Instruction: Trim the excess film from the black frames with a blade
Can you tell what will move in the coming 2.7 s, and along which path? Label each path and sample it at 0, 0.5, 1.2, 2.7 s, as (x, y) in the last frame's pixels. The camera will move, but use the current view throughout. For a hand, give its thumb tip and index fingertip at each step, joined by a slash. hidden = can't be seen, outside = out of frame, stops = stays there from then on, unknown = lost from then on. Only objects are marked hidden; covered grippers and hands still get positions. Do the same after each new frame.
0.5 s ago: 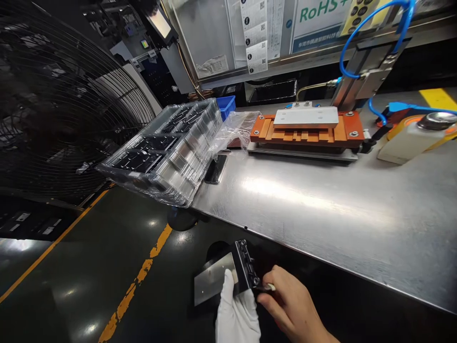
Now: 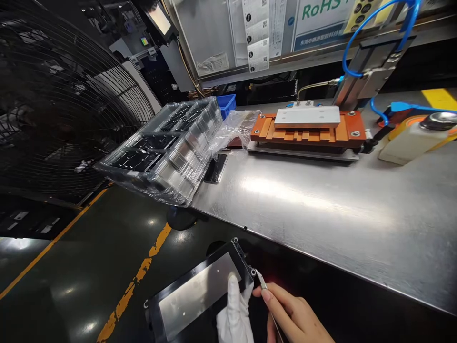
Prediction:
black plastic frame with window: (200, 294) (202, 292) (205, 294) (213, 287)
slim metal craft knife: (267, 293) (268, 276) (309, 283) (318, 301)
left hand: (237, 275)/(246, 277) (238, 283)/(232, 274) (242, 290)/(231, 282) (239, 296)/(241, 290)
right hand: (262, 288)/(249, 296) (272, 282)/(260, 286) (261, 278)/(264, 271) (265, 329)/(283, 307)

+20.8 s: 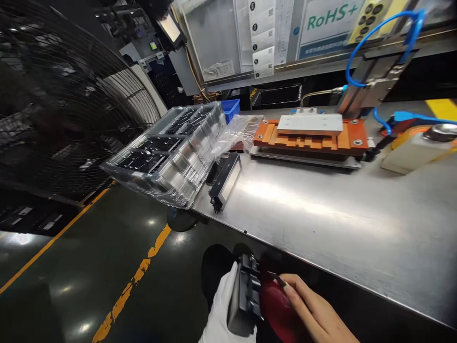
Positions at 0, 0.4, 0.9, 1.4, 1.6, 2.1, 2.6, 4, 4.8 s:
black plastic frame with window: (245, 295) (258, 309) (258, 307) (256, 301) (257, 301) (258, 299) (256, 297) (219, 294) (215, 298)
slim metal craft knife: (281, 282) (292, 297) (291, 291) (279, 288) (279, 280) (288, 292) (289, 312) (266, 319) (285, 293)
left hand: (243, 312)/(234, 272) (237, 309)/(245, 279) (237, 309)/(241, 275) (243, 307)/(242, 271) (239, 306)/(244, 273) (237, 298)/(237, 269) (238, 300)/(236, 268) (217, 295)/(239, 265) (212, 304)/(238, 269)
right hand: (286, 288)/(277, 288) (278, 301)/(296, 312) (280, 297)/(291, 304) (284, 286)/(278, 298) (293, 279)/(282, 288) (288, 299)/(282, 314) (289, 315)/(294, 337) (259, 302)/(251, 326) (276, 297)/(264, 280)

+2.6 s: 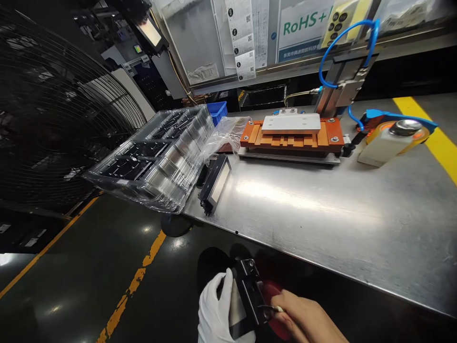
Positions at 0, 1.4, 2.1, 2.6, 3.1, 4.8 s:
black plastic frame with window: (246, 297) (211, 298) (207, 302) (205, 310) (207, 302) (231, 298)
slim metal craft knife: (276, 309) (258, 317) (274, 290) (268, 294) (264, 311) (269, 307)
left hand: (229, 302)/(225, 270) (210, 299)/(231, 267) (204, 309)/(230, 271) (202, 324)/(235, 287) (207, 318)/(232, 277) (228, 304)/(237, 293)
right hand: (275, 311)/(281, 332) (250, 302)/(245, 326) (266, 295)/(255, 279) (266, 296)/(252, 285) (259, 310)/(263, 340) (258, 333)/(262, 325)

